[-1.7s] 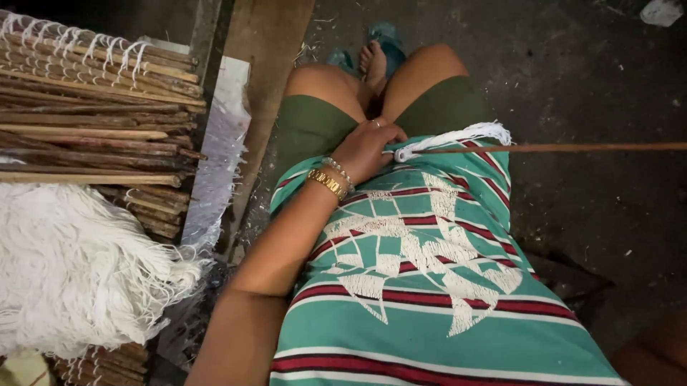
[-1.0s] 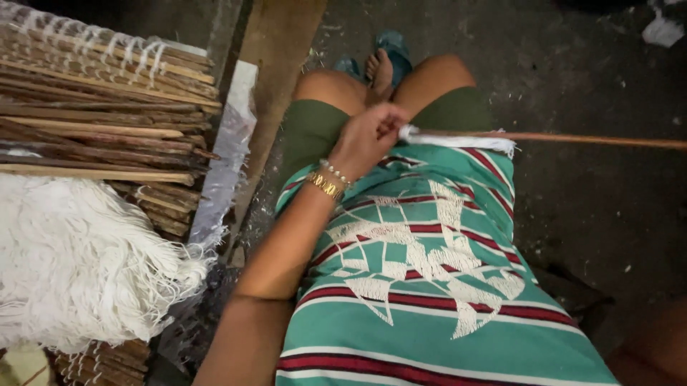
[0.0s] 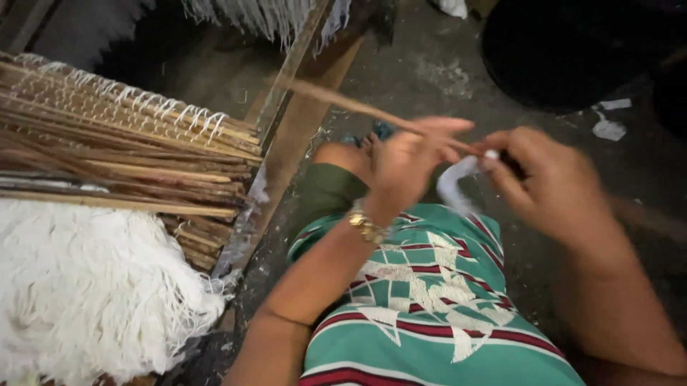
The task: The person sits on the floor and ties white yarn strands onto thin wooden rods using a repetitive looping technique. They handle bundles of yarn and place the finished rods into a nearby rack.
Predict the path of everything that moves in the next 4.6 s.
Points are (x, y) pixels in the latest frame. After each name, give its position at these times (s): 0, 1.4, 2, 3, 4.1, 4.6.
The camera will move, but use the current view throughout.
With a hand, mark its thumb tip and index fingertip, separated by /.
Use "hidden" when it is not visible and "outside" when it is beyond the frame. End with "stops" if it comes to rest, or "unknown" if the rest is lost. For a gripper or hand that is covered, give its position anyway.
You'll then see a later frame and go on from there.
thin round wooden rod: (472, 149) (394, 101) (386, 103) (405, 112) (444, 92) (413, 88)
small bunch of white yarn strands: (453, 180) (454, 175) (466, 181) (457, 174) (503, 169) (504, 175)
left hand: (441, 132)/(462, 130) (437, 143)/(450, 146) (461, 161)/(466, 152) (427, 145)/(436, 142) (297, 95)/(309, 81) (324, 119)/(344, 136)
right hand: (488, 164)/(483, 151) (500, 144)/(490, 133) (503, 131)/(490, 140) (489, 139)/(498, 140) (554, 125)/(550, 120) unknown

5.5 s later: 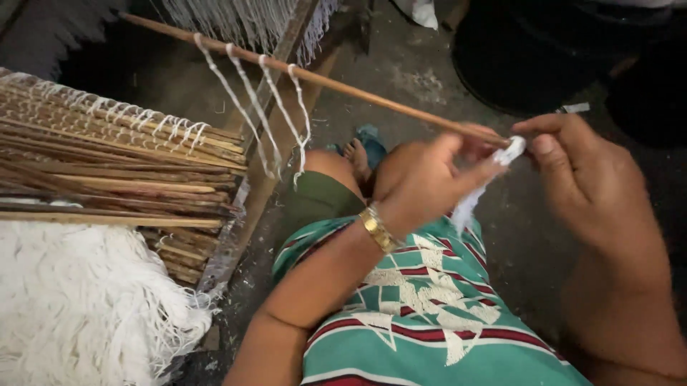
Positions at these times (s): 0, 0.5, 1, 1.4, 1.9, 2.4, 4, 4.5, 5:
thin round wooden rod: (322, 81) (302, 71) (291, 69) (289, 60) (285, 69) (313, 78) (312, 56) (343, 50) (374, 45)
small bunch of white yarn strands: (483, 184) (472, 177) (470, 176) (475, 172) (473, 170) (486, 172) (466, 174) (490, 157) (518, 137)
left hand: (490, 157)/(492, 139) (431, 129)/(447, 135) (469, 154)/(470, 154) (472, 161)/(476, 155) (467, 161)/(468, 155) (412, 130)/(421, 130) (321, 97)/(340, 99) (328, 122)/(346, 145) (489, 122)/(505, 104)
right hand: (541, 141)/(523, 129) (514, 148)/(507, 134) (498, 149)/(497, 137) (499, 145)/(498, 132) (487, 148)/(495, 151) (530, 146)/(529, 145) (517, 130)/(518, 131) unknown

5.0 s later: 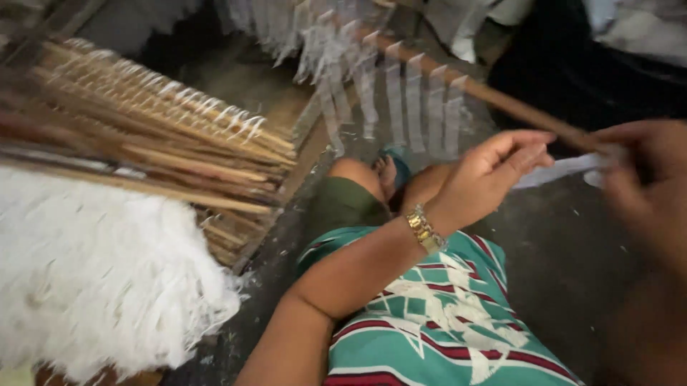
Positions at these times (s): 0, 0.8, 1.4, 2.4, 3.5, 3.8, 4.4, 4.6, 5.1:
thin round wooden rod: (429, 66) (359, 67) (353, 53) (346, 51) (349, 54) (356, 42) (341, 54) (351, 66) (336, 56)
small bunch of white yarn strands: (558, 169) (523, 201) (532, 207) (532, 207) (533, 205) (543, 195) (538, 209) (524, 204) (534, 207)
left hand: (534, 151)/(550, 137) (505, 159)/(513, 161) (539, 190)/(550, 181) (521, 172)/(539, 182) (494, 157)/(507, 158) (531, 190)/(535, 183) (514, 168)/(515, 185) (480, 164)/(479, 148) (456, 135)/(475, 152)
right hand: (612, 161)/(599, 134) (565, 176)/(571, 173) (542, 179)/(559, 178) (557, 173)/(560, 181) (565, 171)/(565, 180) (590, 165)/(562, 172) (551, 172)/(562, 182) (579, 182)/(572, 179) (572, 173)/(578, 179)

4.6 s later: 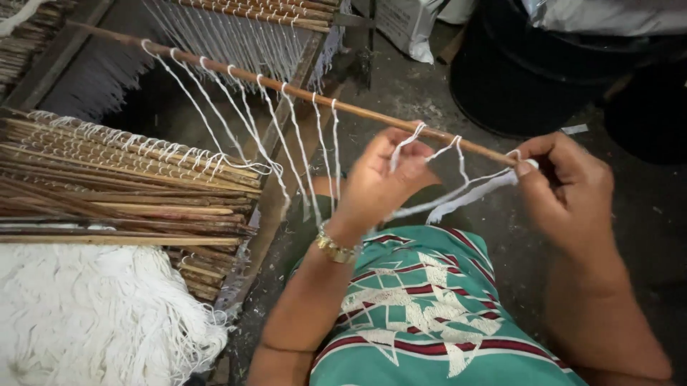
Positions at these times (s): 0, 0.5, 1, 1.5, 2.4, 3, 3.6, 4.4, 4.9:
thin round wooden rod: (295, 92) (280, 85) (266, 77) (296, 74) outside (339, 63) (290, 53) (290, 61) (210, 67)
small bunch of white yarn strands: (478, 193) (489, 194) (480, 193) (470, 189) (550, 143) (529, 146) (478, 149) (476, 161) (420, 173)
left hand: (428, 163)/(427, 147) (399, 140)/(420, 153) (415, 139)/(435, 156) (347, 120)/(354, 117) (438, 187)/(444, 171) (509, 155)/(501, 131) (468, 153)/(475, 146) (448, 148)/(456, 139) (334, 89)/(353, 93)
right hand: (523, 164)/(517, 162) (516, 157)/(523, 161) (508, 151)/(516, 157) (504, 146)/(512, 149) (622, 80)/(618, 85) (565, 117)/(538, 110) (498, 141)/(497, 126) (514, 139)/(504, 119) (493, 175)/(487, 167)

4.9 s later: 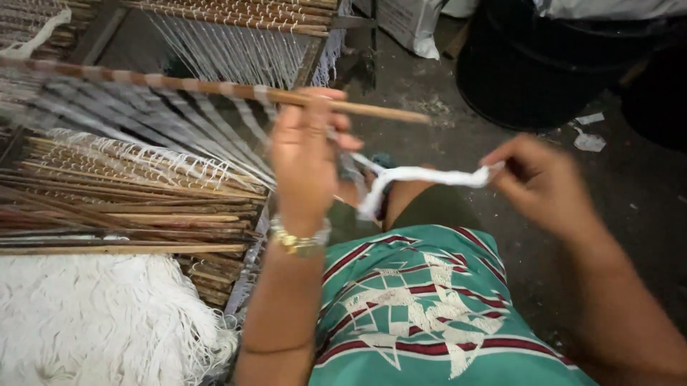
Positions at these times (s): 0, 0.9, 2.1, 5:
thin round wooden rod: (199, 86) (154, 71) (202, 54) hidden
small bunch of white yarn strands: (419, 175) (436, 217) stops
left hand: (320, 99)/(340, 101) (417, 131)/(427, 111) (330, 132)/(353, 149) (361, 221)/(360, 220)
right hand: (492, 173)/(485, 166) (434, 127)/(429, 108) (422, 88)/(389, 68) (205, 215)/(192, 209)

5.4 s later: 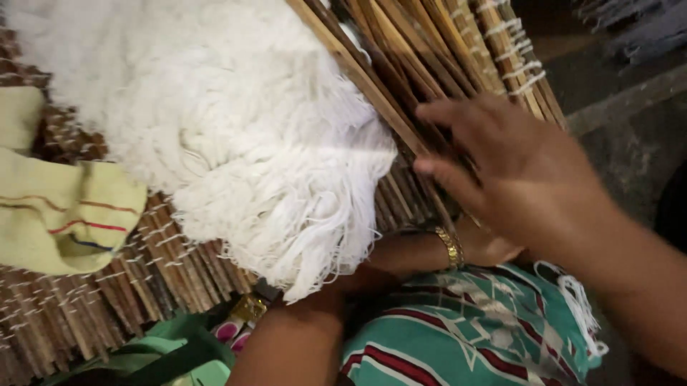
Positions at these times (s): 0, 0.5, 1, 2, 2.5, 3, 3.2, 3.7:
flat pale wooden stick: (354, 70) (413, 23) outside outside stops
large hank of white yarn: (311, 86) (311, 86) (311, 86) (311, 86) (233, 11) outside outside outside
left hand: (530, 230)/(534, 227) (522, 244)/(516, 240) (527, 241)/(520, 236) (529, 249)/(520, 244) outside outside outside outside
right hand: (420, 163)/(421, 106) (493, 143)/(482, 96) (525, 106)/(521, 64) (386, 152)/(396, 117) (374, 137)/(386, 112) (353, 149)/(367, 105) (357, 169)/(361, 117) (349, 188)/(349, 133)

